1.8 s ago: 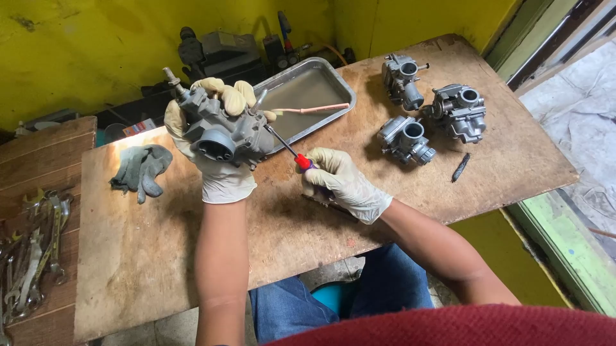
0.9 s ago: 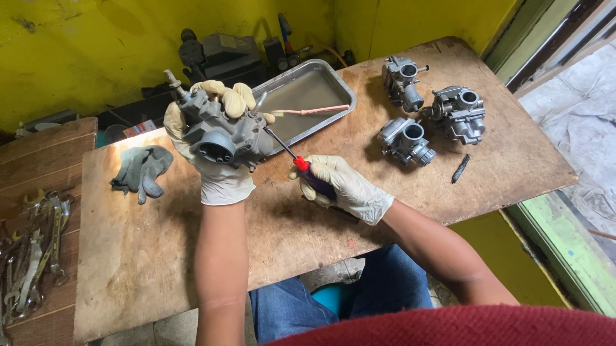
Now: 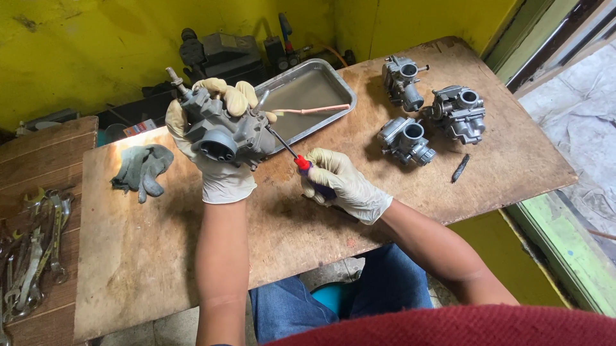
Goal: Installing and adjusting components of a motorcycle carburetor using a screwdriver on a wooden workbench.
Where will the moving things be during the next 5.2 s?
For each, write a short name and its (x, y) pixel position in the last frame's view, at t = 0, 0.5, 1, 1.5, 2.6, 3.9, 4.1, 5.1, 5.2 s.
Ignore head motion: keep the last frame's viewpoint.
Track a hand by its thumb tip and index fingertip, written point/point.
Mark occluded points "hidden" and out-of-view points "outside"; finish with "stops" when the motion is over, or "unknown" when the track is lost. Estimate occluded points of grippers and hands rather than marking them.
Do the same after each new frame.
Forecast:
dull gray carburetor: hidden hidden hidden hidden (226, 132) (237, 139) (243, 142) (261, 148) (262, 148)
red and purple screwdriver: (305, 165) (303, 166) (305, 163) (307, 165) (306, 158) (324, 181) (327, 180) (344, 191) (342, 190)
right hand: (302, 167)/(306, 176) (303, 164)/(301, 181) (305, 167)/(305, 174) (305, 187)/(303, 172) (301, 165)/(307, 161) (333, 183)/(331, 207) (325, 193)/(328, 172) (349, 207)/(359, 175) (351, 212)/(353, 190)

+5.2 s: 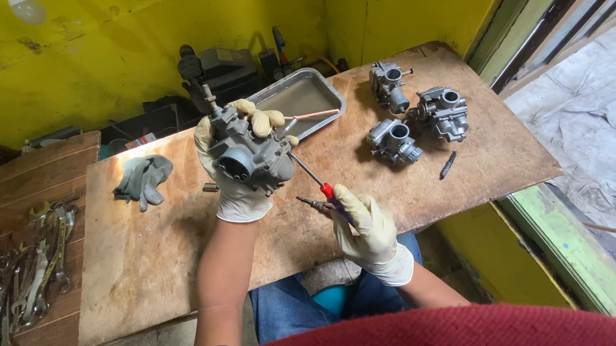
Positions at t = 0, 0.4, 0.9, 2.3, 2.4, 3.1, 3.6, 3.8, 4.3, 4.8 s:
dull gray carburetor: (249, 155) (243, 163) (251, 154) (264, 153) (267, 154) (275, 150) (281, 145) (277, 142) (291, 146) (294, 144)
red and purple screwdriver: (329, 192) (323, 206) (331, 194) (335, 212) (336, 212) (342, 203) (338, 201) (344, 198) (322, 216) (326, 214)
left hand: (204, 142)/(250, 120) (196, 134)/(243, 119) (207, 126)/(256, 105) (222, 120)/(269, 108) (227, 122)/(274, 109) (233, 120)/(280, 109) (237, 114)/(285, 105) (227, 111)/(277, 108) (253, 119)/(289, 106) (254, 120)/(290, 106)
right hand: (339, 214)/(339, 192) (329, 221)/(320, 204) (330, 209)/(328, 181) (337, 225)/(335, 201) (336, 226)/(336, 200) (343, 216)/(345, 190) (336, 216)/(331, 197) (342, 213)/(339, 189) (324, 231)/(325, 205) (326, 226)/(331, 203)

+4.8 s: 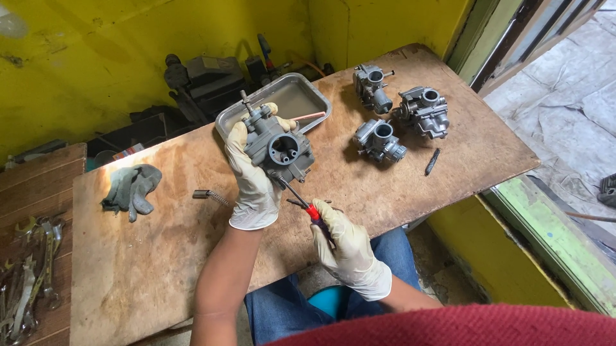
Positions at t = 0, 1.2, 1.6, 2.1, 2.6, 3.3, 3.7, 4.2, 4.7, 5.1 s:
dull gray carburetor: (279, 147) (252, 159) (253, 159) (257, 161) (260, 170) (242, 142) (254, 134) (267, 134) (272, 136) (276, 142)
red and purple screwdriver: (315, 214) (330, 204) (322, 204) (325, 203) (325, 211) (319, 204) (313, 190) (304, 191) (305, 192) (302, 199)
left hand: (239, 125)/(274, 110) (230, 126)/(255, 116) (234, 127)/(251, 122) (229, 135)/(245, 117) (218, 139)/(238, 122) (207, 126)/(232, 114) (218, 118)/(239, 111) (239, 126)/(249, 120) (243, 123)/(250, 117) (254, 130)/(253, 127)
right hand: (315, 226)/(319, 203) (335, 219)/(332, 194) (326, 219)/(324, 195) (327, 219)/(326, 196) (319, 221)/(316, 206) (321, 221)/(314, 198) (313, 206)/(308, 180) (311, 204)/(304, 182) (306, 206)/(303, 185) (307, 211)/(303, 190)

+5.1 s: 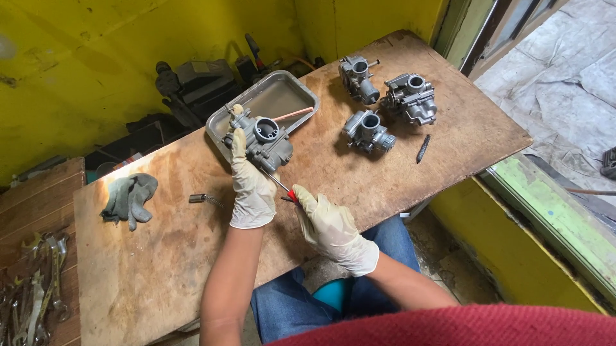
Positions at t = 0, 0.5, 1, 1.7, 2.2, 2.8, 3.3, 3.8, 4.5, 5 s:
dull gray carburetor: (264, 141) (268, 145) (270, 144) (265, 150) (273, 149) (276, 150) (278, 152) (283, 155) (286, 159) (290, 159)
red and purple screwdriver: (293, 196) (298, 202) (305, 199) (313, 185) (313, 188) (315, 200) (316, 184) stops
small brown-handled screwdriver: (288, 200) (288, 200) (288, 200) (299, 219) (302, 224) (300, 213) (308, 206) stops
left hand: (240, 131)/(239, 128) (254, 137)/(236, 127) (255, 134)/(240, 126) (228, 128)/(242, 113) (244, 130)/(254, 121) (247, 130)/(246, 123) (258, 127)/(264, 118) (271, 153)/(264, 137) (252, 134)/(274, 128) (256, 146)/(271, 130)
right hand: (300, 207)/(294, 187) (294, 212)/(295, 202) (306, 213)/(304, 199) (318, 198)/(320, 186) (318, 204)/(317, 182) (322, 211)/(323, 194) (323, 193)/(327, 183) (294, 156)/(288, 136) (290, 151)/(282, 156) (293, 148)/(288, 149)

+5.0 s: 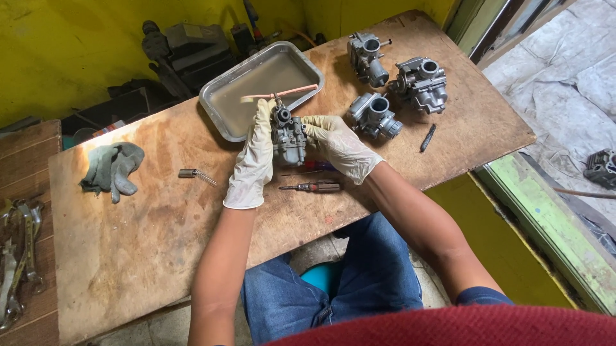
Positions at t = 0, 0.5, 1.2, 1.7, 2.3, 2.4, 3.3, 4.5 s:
dull gray carburetor: (289, 136) (256, 164) (230, 170) (234, 178) (250, 165) (254, 163) (263, 160) hidden
red and purple screwdriver: (314, 164) hidden hidden (306, 138) (321, 149) (319, 148) (317, 141) (272, 133)
left hand: (252, 120)/(269, 105) (247, 127)/(251, 121) (222, 139)/(229, 132) (237, 145)/(242, 138) (272, 149)/(260, 143) (277, 150)/(262, 144) (282, 152)/(270, 127) (275, 152)/(254, 147)
right hand: (295, 125)/(289, 125) (264, 149)/(262, 149) (299, 161)/(305, 157) (296, 137)/(296, 157) (303, 118)/(304, 140) (300, 117)/(302, 142) (306, 116)/(296, 123) (312, 37)/(307, 70)

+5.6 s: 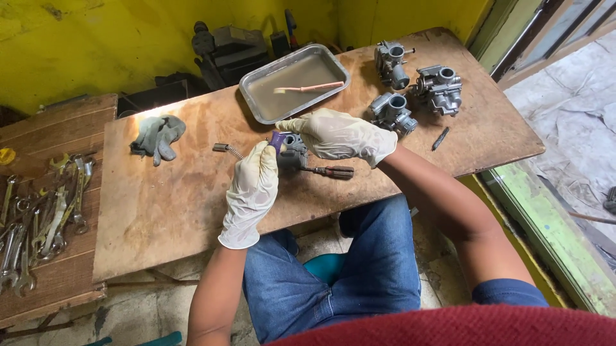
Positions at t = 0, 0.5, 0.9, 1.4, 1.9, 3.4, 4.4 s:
dull gray carburetor: (292, 153) (292, 153) (292, 153) (292, 153) (292, 153) (296, 138) (277, 140)
red and purple screwdriver: (278, 140) (284, 149) (286, 148) (290, 151) (291, 167) (385, 149) (322, 165)
left hand: (267, 146)/(277, 148) (283, 150)/(291, 155) (272, 154)/(284, 161) (274, 160)/(283, 170) (279, 161)/(277, 179) (294, 172)/(298, 130) (281, 174)/(284, 134)
right hand: (299, 135)/(287, 130) (290, 138)/(275, 132) (295, 141)/(293, 129) (303, 144)/(312, 137) (297, 158)/(308, 153) (382, 154)/(380, 141) (339, 175)/(334, 165)

